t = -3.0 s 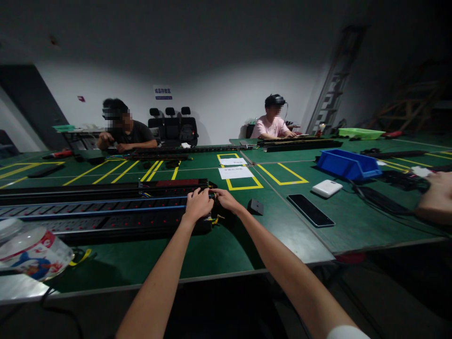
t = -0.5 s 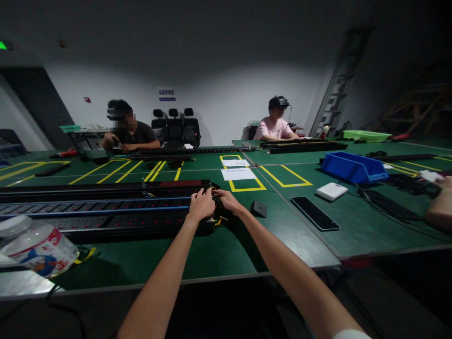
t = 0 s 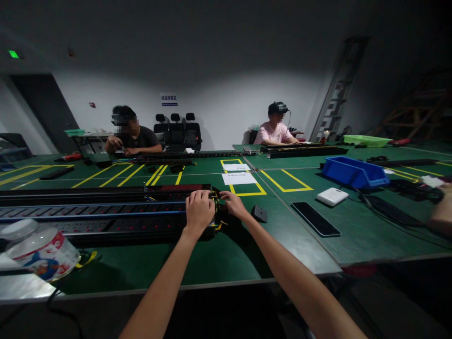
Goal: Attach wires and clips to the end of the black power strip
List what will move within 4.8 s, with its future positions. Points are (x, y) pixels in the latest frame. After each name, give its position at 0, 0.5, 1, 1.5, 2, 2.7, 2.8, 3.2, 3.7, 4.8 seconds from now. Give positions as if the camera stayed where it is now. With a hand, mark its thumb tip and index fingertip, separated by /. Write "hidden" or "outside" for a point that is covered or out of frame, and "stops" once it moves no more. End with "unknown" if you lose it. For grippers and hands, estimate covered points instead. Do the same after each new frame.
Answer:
dark gray square end cap: (260, 214) (260, 211) (259, 208) (259, 211) (261, 206) (261, 207) (261, 208) (262, 205) (265, 206) hidden
left hand: (210, 201)/(212, 194) (223, 227)/(218, 224) stops
right hand: (226, 202)/(219, 193) (252, 203)/(250, 199) (256, 219)/(253, 205) (257, 221)/(253, 203) (256, 211)/(257, 206) (259, 207)/(261, 206) (259, 206)/(262, 206) (265, 197)/(267, 201) (269, 201)/(271, 206) (246, 208)/(244, 204)

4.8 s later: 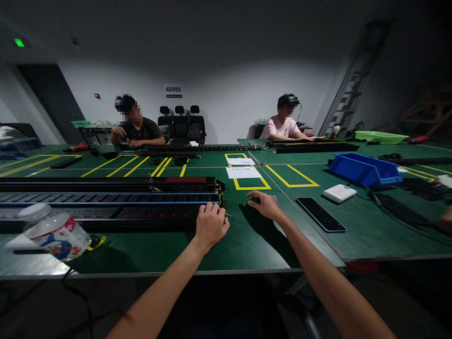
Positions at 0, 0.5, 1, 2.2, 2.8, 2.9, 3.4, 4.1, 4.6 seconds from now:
right hand: (249, 202)/(247, 197) (248, 203)/(247, 201) (249, 215)/(245, 202) (246, 203)/(245, 202) (229, 214)/(224, 216) (229, 214)/(224, 215) (228, 214)/(223, 215) (229, 209)/(225, 212) (227, 216)/(223, 217)

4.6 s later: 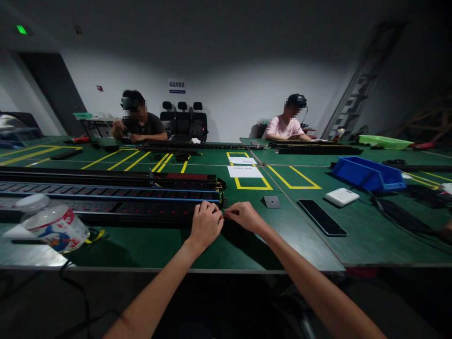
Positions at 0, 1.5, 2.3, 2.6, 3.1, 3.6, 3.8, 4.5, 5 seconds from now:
left hand: (223, 219)/(221, 220) (222, 220)/(221, 215) (225, 219)/(221, 214) (222, 218)/(221, 217) (221, 217)/(221, 216) (223, 218)/(221, 218) (222, 219)/(221, 221) (221, 219)/(222, 222) (222, 220)/(224, 211)

